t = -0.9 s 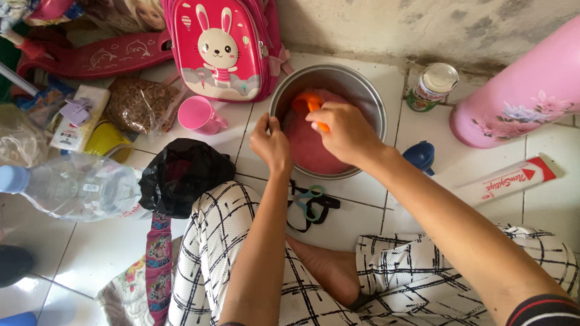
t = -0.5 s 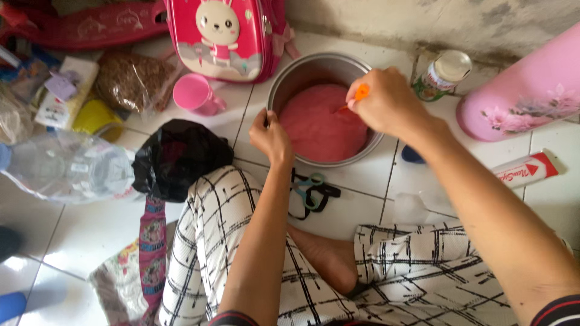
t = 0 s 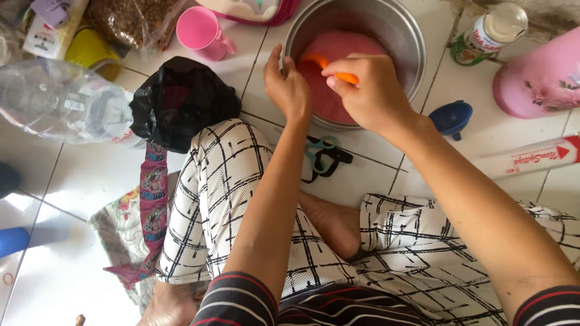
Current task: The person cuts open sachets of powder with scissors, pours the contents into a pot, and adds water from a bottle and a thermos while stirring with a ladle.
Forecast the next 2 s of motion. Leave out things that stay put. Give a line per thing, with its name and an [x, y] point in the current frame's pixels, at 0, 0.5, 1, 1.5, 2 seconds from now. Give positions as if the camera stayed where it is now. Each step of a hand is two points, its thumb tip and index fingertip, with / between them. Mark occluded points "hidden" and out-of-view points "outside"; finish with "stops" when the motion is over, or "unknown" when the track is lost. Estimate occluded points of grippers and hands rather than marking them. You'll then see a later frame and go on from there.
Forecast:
orange plastic ladle: [330, 70] [356, 40] [333, 45] [384, 53] [349, 52]
right hand: [331, 80]/[328, 71] [359, 45]/[361, 52] [324, 45]/[325, 43] [383, 40]/[378, 44] [360, 51]/[359, 46]

